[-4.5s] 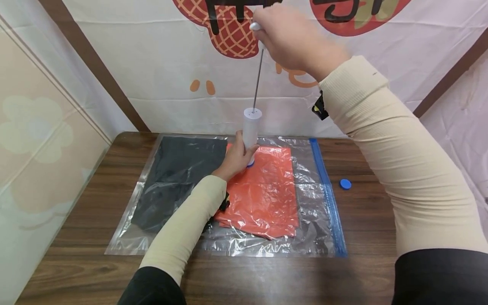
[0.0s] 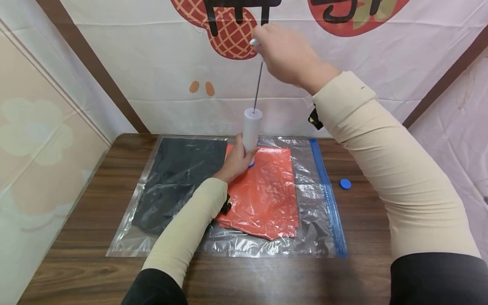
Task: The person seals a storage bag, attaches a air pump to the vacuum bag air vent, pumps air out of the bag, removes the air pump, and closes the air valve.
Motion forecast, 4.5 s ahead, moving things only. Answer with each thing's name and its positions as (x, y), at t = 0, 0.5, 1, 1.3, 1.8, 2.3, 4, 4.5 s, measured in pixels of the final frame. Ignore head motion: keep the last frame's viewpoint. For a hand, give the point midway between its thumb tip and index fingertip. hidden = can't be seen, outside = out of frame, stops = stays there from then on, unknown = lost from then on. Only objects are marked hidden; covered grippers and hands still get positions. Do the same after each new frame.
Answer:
right hand: (244, 45) (244, 25) (239, 87) (238, 102) (237, 105) (243, 45) (238, 104) (241, 47)

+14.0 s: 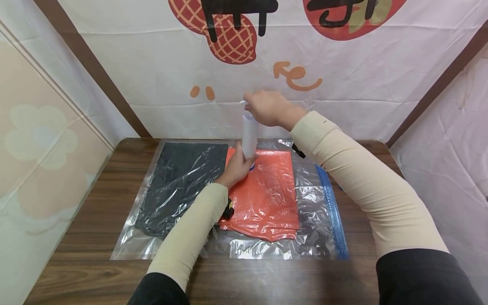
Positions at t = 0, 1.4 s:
right hand: (237, 109) (239, 65)

